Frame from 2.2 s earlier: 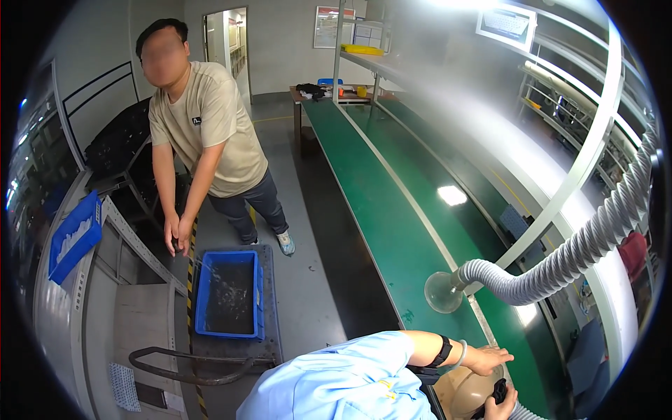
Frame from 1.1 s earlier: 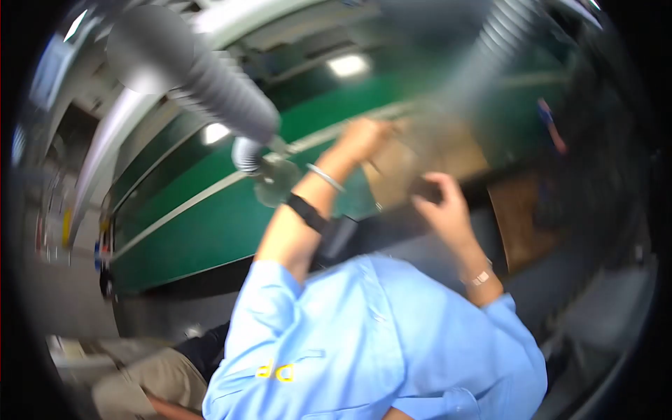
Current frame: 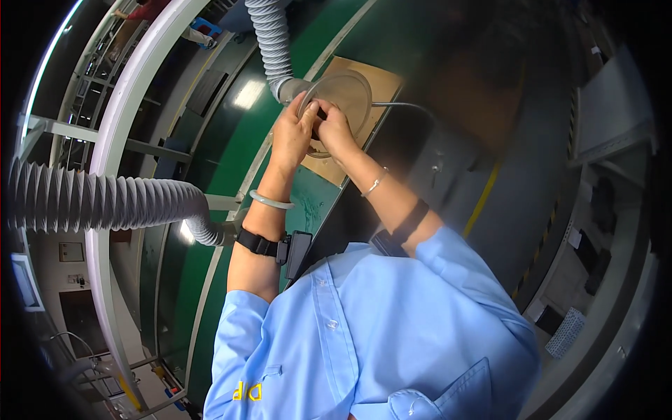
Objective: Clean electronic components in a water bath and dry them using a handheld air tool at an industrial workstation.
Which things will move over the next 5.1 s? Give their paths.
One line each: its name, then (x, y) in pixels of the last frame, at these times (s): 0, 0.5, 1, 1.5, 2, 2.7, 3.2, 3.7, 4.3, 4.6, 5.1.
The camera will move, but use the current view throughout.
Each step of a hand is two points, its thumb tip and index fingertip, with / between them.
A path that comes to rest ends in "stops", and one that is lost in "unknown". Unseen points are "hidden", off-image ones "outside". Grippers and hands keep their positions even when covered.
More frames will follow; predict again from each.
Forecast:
black cleaning cloth: (319, 115) (351, 126) (332, 151) (326, 92) (362, 92) (321, 107) (351, 146) (318, 155) (305, 108) (311, 76) (354, 113)
clear funnel hood on grey corrugated hose: (331, 107) (333, 105) (330, 103) (328, 109) (335, 105) (323, 105) (334, 113) (332, 104) (317, 120) (326, 119) (333, 130)
left hand: (318, 104)/(312, 96) (315, 102)/(308, 92) (312, 103)/(305, 91) (318, 111)/(315, 91) (320, 111)/(313, 96) (335, 131)/(326, 110) (321, 121)/(313, 103) (314, 111)/(306, 96) (310, 144)/(303, 125) (315, 146)/(309, 131) (318, 154)/(312, 142)
right hand: (313, 115)/(311, 107) (359, 141)/(351, 132) (346, 153)/(337, 140) (344, 99)/(334, 84) (358, 102)/(374, 89) (325, 112)/(322, 104) (362, 149)/(352, 140) (326, 162)/(327, 140) (322, 94)/(300, 87) (324, 79)/(309, 79) (362, 121)/(351, 119)

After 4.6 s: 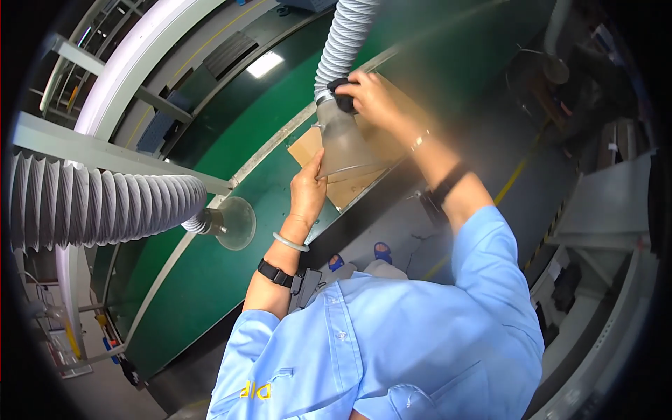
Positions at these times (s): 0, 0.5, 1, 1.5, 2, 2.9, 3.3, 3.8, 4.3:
black cleaning cloth: (342, 94) (369, 145) (366, 171) (319, 167) (351, 135) (339, 211) (348, 121) (310, 211) (347, 134)
clear funnel hood on grey corrugated hose: (342, 145) (345, 158) (344, 155) (350, 141) (343, 160) (355, 141) (364, 140) (356, 128) (361, 142)
left hand: (322, 169)/(321, 151) (323, 178)/(320, 163) (318, 175)/(306, 156) (323, 176)/(312, 160) (318, 177)/(315, 169) (326, 136)/(321, 123) (349, 133)/(342, 124) (340, 119)/(331, 116) (346, 130)/(339, 114)
right hand: (354, 102)/(339, 97) (374, 156)/(364, 150) (377, 172)/(367, 168) (335, 173)/(325, 172) (370, 142)/(364, 138) (351, 203)/(345, 191) (342, 125)/(345, 109) (325, 201)/(317, 188) (340, 127)/(338, 116)

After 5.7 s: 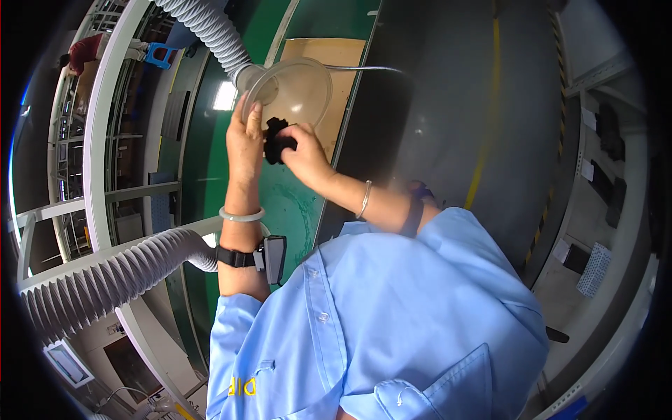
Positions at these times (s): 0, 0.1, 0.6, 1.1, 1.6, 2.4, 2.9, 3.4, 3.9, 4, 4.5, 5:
black cleaning cloth: (277, 141) (272, 166) (274, 153) (421, 101) (410, 123) (340, 138) (338, 132) (351, 130) (309, 106) (288, 103) (286, 110) (320, 99)
clear funnel hood on grey corrugated hose: (286, 97) (282, 105) (269, 94) (264, 100) (256, 92) (240, 52) (256, 31) (283, 29) (318, 29) stops
flexible metal gooseneck with clamp: (394, 69) (394, 69) (394, 69) (372, 69) (350, 80) (324, 49) (327, 29) (329, 83) (292, 140) (285, 59) (280, 66) (310, 118)
left hand: (264, 102)/(257, 92) (257, 107)/(252, 97) (245, 106)/(239, 93) (259, 122)/(247, 107) (244, 124)/(239, 115) (222, 72)/(212, 71) (234, 50)/(227, 48) (311, 141)/(316, 130) (322, 167)/(317, 161) (293, 160)/(290, 155) (268, 147)/(266, 143) (281, 151)/(282, 148)
right hand: (290, 146)/(283, 136) (274, 167)/(266, 159) (283, 152)/(272, 144) (419, 90)/(417, 76) (405, 114)/(400, 112) (337, 127)/(334, 128) (337, 121)/(331, 122) (349, 115)/(341, 117) (306, 84)/(296, 87) (286, 85)/(279, 93) (281, 102)/(281, 107) (315, 93)/(320, 87)

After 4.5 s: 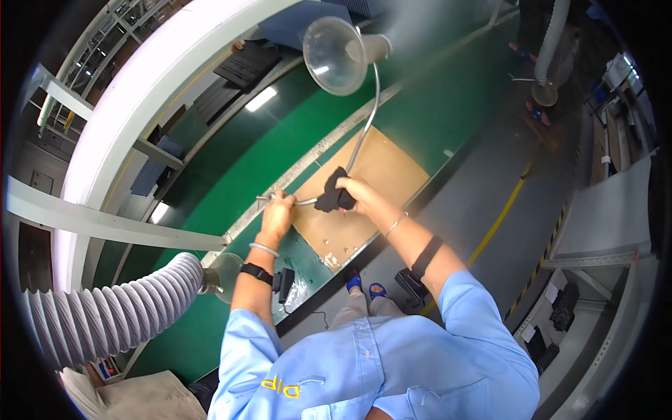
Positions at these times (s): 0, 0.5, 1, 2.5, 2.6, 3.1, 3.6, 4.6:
black cleaning cloth: (335, 192) (361, 195) (375, 200) (257, 342) (266, 336) (400, 305) (455, 284) (464, 245)
flexible metal gooseneck with clamp: (356, 152) (345, 208) (353, 221) (356, 227) stops
left hand: (294, 208)/(294, 203) (299, 213)/(300, 211) (300, 233)/(302, 223) (241, 370)/(239, 363) (249, 366)/(247, 358) (266, 339)/(259, 325) (338, 324)/(334, 309) (351, 299)/(347, 285)
right hand: (336, 184)/(331, 186) (361, 187)/(366, 182) (376, 194)/(384, 183) (247, 361)/(244, 349) (257, 360)/(254, 348) (405, 318)/(401, 304) (470, 295)/(469, 282) (485, 251)/(482, 237)

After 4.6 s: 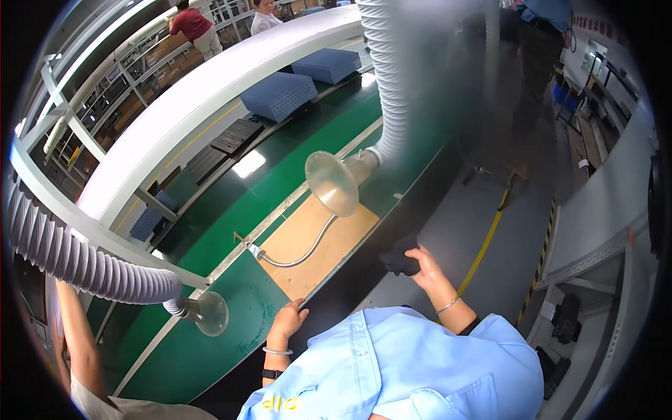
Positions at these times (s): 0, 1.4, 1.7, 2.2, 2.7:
black cleaning cloth: (400, 257) (411, 172) (411, 172) hidden hidden
left hand: (306, 311)/(303, 301) (393, 371)/(391, 368) outside/(365, 419) outside outside
right hand: (409, 253)/(406, 243) (436, 290)/(433, 292) (400, 318)/(396, 317) outside outside

